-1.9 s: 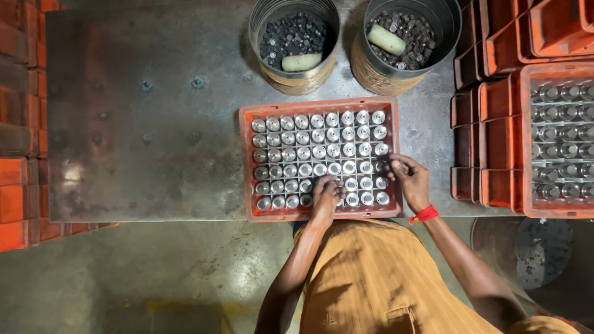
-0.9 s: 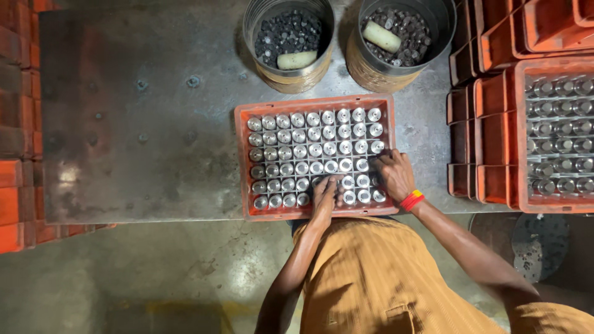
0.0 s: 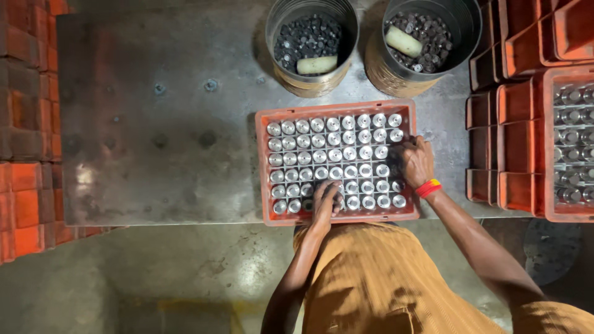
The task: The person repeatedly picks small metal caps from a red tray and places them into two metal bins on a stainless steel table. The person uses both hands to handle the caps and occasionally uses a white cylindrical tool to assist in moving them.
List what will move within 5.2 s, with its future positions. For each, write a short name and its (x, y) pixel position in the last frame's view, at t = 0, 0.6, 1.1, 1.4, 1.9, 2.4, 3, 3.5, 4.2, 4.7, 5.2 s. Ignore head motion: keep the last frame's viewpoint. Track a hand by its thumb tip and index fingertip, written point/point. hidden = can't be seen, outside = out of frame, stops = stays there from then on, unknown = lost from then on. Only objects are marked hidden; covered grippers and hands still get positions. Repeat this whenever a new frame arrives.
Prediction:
white cylindrical tool: (316, 65) (318, 55) (320, 47) stops
handful of small dark metal caps: hidden hidden hidden (318, 49) (305, 192) (284, 199) (296, 192) (294, 193) (299, 196) (293, 199) (307, 196)
left hand: (337, 184)/(340, 184) (294, 175)/(298, 174) (282, 171)/(287, 170) (281, 174)/(286, 173) (303, 174)/(313, 169) (274, 187)/(283, 188) (292, 177)/(303, 178) (288, 183)/(298, 179) (301, 184)/(303, 178) (292, 180)/(300, 178) (303, 184)/(311, 180)
right hand: (400, 157)/(394, 152) (302, 69)/(302, 64) (306, 88)/(295, 70) (300, 40)/(306, 42) (297, 198)/(297, 192) (289, 160)/(282, 150) (300, 179)/(294, 174) (309, 160)/(301, 151) (311, 179)/(309, 172) (313, 165)/(313, 147) (328, 159)/(328, 151)

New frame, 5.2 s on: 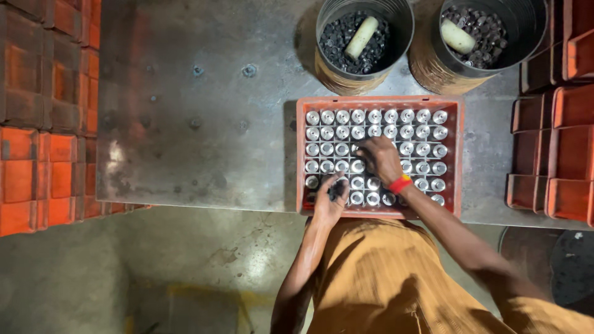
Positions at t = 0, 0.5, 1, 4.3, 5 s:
handful of small dark metal caps: (336, 190) (353, 189) (343, 193) hidden (343, 184)
left hand: (333, 178)/(341, 175) (349, 174)/(354, 166) (340, 175)/(347, 180) (378, 153)/(380, 160) (353, 180)/(354, 173)
right hand: (361, 154)/(362, 146) (361, 174)/(356, 166) (373, 155)/(369, 148) (389, 174)/(384, 173) (365, 185)/(366, 172)

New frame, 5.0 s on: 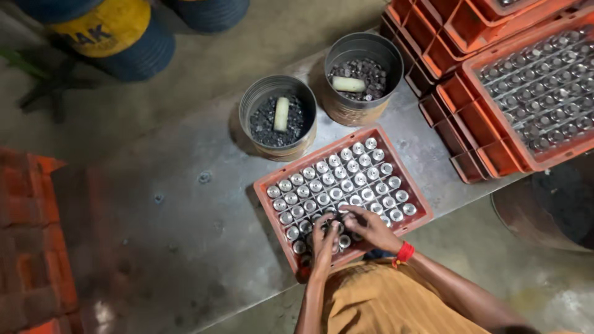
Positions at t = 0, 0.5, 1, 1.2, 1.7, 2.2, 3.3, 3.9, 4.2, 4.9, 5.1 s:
handful of small dark metal caps: (329, 232) hidden hidden hidden hidden hidden hidden hidden hidden (318, 164) (329, 220)
left hand: (335, 224)/(333, 217) (341, 212)/(341, 204) (331, 201)/(338, 201) (329, 205)/(338, 210) (338, 218)/(340, 216) (351, 205)/(350, 199) (314, 219)/(322, 217) (297, 231)/(306, 224) (291, 250)/(299, 242) (315, 216)/(324, 207) (319, 210)/(328, 195)
right hand: (347, 224)/(342, 211) (387, 158)/(387, 154) (570, 94)/(574, 91) (388, 159)/(384, 151) (365, 184)/(360, 176) (361, 196)/(356, 182) (281, 129)/(291, 130) (282, 147)/(280, 144) (274, 150)/(273, 152) (302, 148)/(300, 157) (320, 220)/(318, 219)

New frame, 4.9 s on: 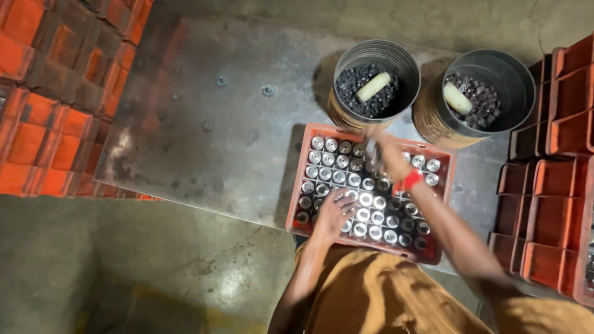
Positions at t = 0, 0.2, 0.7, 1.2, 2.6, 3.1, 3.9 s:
handful of small dark metal caps: (373, 151) (344, 203) (313, 209) (302, 205) (320, 204) (323, 207) (330, 210)
left hand: (334, 191)/(347, 190) (342, 190)/(358, 184) (308, 194)/(316, 193) (300, 191)/(304, 185) (320, 190)/(325, 180) (320, 196)/(327, 197) (330, 195)/(337, 195)
right hand: (371, 127)/(362, 134) (339, 196)/(337, 195) (329, 166)/(327, 157) (318, 164)/(322, 154) (339, 177)/(338, 173) (350, 171)/(342, 162) (368, 177)/(365, 164)

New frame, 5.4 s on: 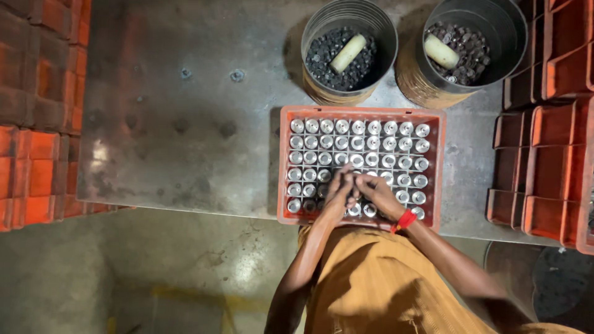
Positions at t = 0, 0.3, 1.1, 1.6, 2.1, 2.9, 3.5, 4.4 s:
handful of small dark metal caps: (349, 189) (340, 193) (350, 193) (347, 193) (353, 192) (362, 193) (356, 195) (355, 193)
left hand: (348, 178)/(352, 168) (339, 181)/(345, 181) (352, 178)/(358, 175) (349, 177)/(355, 176) (353, 181)/(358, 179) (368, 179)/(368, 174) (354, 177)/(364, 180) (350, 177)/(356, 180)
right hand: (356, 178)/(349, 176) (378, 152)/(380, 143) (379, 172)/(379, 164) (384, 150)/(386, 140) (399, 164)/(403, 154) (384, 184)/(378, 180) (420, 151)/(412, 145) (421, 134)/(414, 129)

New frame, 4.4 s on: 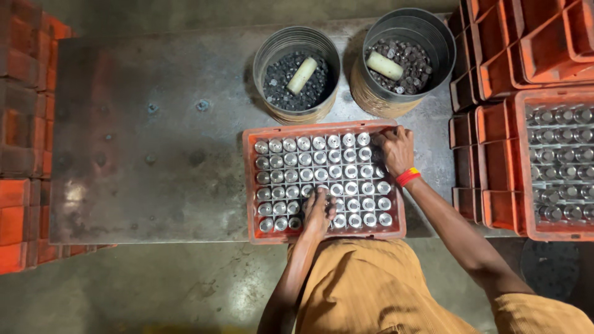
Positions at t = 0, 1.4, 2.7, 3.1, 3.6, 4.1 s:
handful of small dark metal caps: (328, 206) (305, 212) (311, 179) (320, 193) (309, 200) (315, 198)
left hand: (322, 190)/(327, 193) (301, 197)/(307, 194) (305, 175)/(319, 170) (315, 176)/(325, 177) (304, 187)/(312, 186) (318, 185)/(325, 179)
right hand: (382, 142)/(375, 138) (352, 115)/(353, 114) (299, 168)/(299, 168) (319, 179)/(318, 170) (354, 142)/(346, 135) (321, 192)/(316, 184)

